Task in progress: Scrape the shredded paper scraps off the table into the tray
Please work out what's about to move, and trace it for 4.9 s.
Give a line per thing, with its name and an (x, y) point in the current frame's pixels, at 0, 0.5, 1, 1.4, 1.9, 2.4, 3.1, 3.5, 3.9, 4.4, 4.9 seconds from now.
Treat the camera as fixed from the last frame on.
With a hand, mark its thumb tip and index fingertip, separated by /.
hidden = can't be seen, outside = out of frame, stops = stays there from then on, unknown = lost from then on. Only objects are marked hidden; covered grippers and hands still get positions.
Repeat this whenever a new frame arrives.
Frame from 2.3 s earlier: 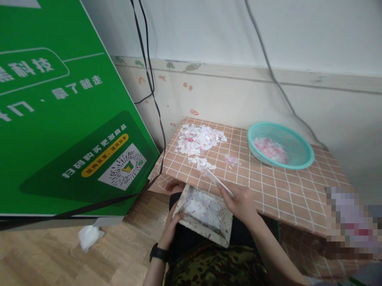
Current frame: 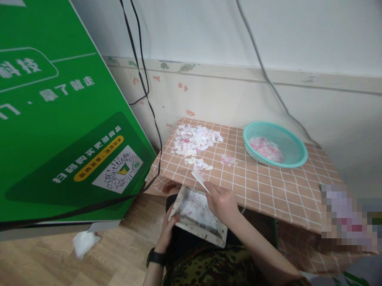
white scraper card: (201, 182) (224, 182) (230, 179) (223, 174) (224, 174) (239, 175) (242, 176) (243, 176) (243, 175) (239, 176) (230, 176)
right hand: (210, 190)/(203, 183) (231, 190)/(224, 184) (233, 181)/(230, 183) (227, 174)/(226, 184) (227, 174)/(226, 181) (243, 176)/(242, 181) (245, 174)/(244, 180) (245, 174)/(245, 179) (245, 173)/(245, 177) (241, 174)/(240, 181) (232, 175)/(232, 179)

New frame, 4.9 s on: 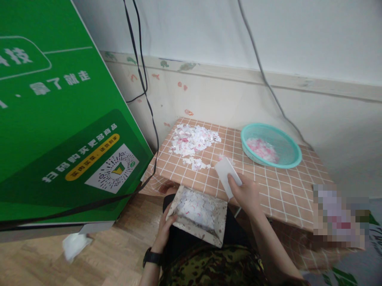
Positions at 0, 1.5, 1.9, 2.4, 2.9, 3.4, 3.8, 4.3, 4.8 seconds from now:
white scraper card: (228, 176) (222, 163) (222, 170) (223, 164) stops
right hand: (231, 175)/(230, 179) (227, 164)/(224, 163) (226, 170)/(223, 170) (226, 162)/(225, 162) stops

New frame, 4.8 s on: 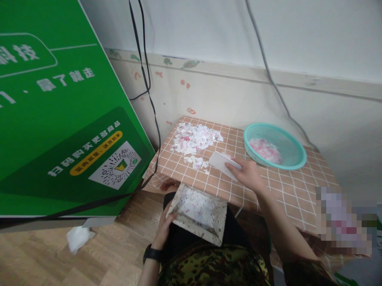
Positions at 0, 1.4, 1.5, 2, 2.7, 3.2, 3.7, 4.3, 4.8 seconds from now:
white scraper card: (224, 165) (228, 169) (230, 170) (227, 170) (227, 169) (229, 168) (231, 168) (229, 170) (230, 174)
right hand: (228, 163)/(226, 163) (231, 166)/(231, 169) (233, 166)/(231, 169) (229, 166)/(228, 169) (231, 167)/(231, 171) (232, 164)/(234, 169) (234, 165)/(235, 170) (231, 165)/(233, 170) (233, 173)/(231, 173)

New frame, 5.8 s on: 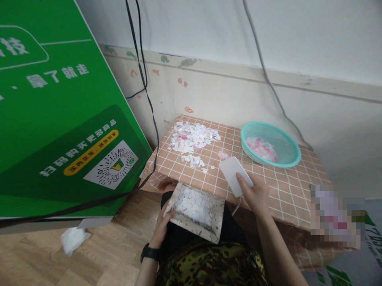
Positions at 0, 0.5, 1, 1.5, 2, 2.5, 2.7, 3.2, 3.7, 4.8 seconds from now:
white scraper card: (236, 176) (224, 170) (216, 162) (222, 163) (224, 177) (222, 179) (226, 178) (229, 178) (223, 179) (213, 180)
right hand: (239, 174)/(238, 176) (227, 168)/(227, 168) (220, 160)/(219, 162) (225, 160)/(225, 161) (227, 174)/(226, 175) (226, 177)/(226, 179) (229, 175)/(229, 179) (232, 175)/(233, 180) (227, 177)/(226, 179) (218, 182)/(216, 184)

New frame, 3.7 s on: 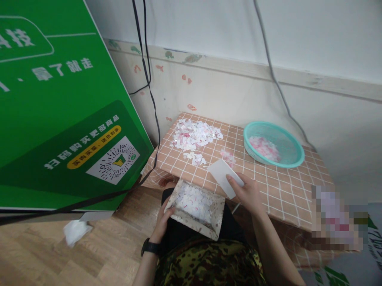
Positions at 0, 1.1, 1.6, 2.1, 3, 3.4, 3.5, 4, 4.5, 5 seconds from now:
white scraper card: (225, 177) (215, 178) (211, 181) (234, 188) (244, 186) (251, 174) (247, 178) (238, 169) (226, 169) (230, 182)
right hand: (229, 176)/(228, 177) (220, 180)/(217, 182) (216, 185)/(212, 184) (236, 188)/(236, 194) (246, 184)/(246, 190) (253, 175)/(253, 179) (251, 176)/(251, 178) (242, 168)/(241, 169) (230, 171)/(228, 170) (234, 180)/(234, 186)

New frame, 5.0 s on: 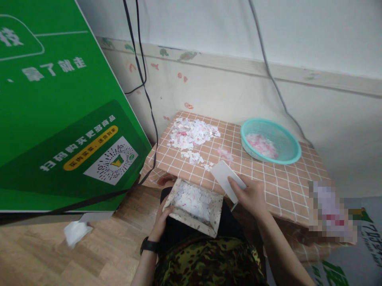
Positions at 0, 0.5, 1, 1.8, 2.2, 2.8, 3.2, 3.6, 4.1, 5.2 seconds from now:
white scraper card: (227, 180) (223, 179) (237, 179) (230, 167) (222, 165) (217, 165) (216, 165) (218, 167) (219, 168) (222, 170)
small clump of white paper scraps: (204, 164) (204, 164) (204, 164) (204, 164) (204, 164) (200, 166) (201, 168) (201, 170) stops
right hand: (231, 178)/(231, 184) (227, 177)/(226, 181) (239, 179)/(239, 183) (233, 167)/(234, 167) (225, 166)/(224, 165) (222, 167)/(220, 168) (221, 168)/(218, 167) (224, 168)/(220, 169) (222, 172)/(218, 172) (225, 173)/(222, 172)

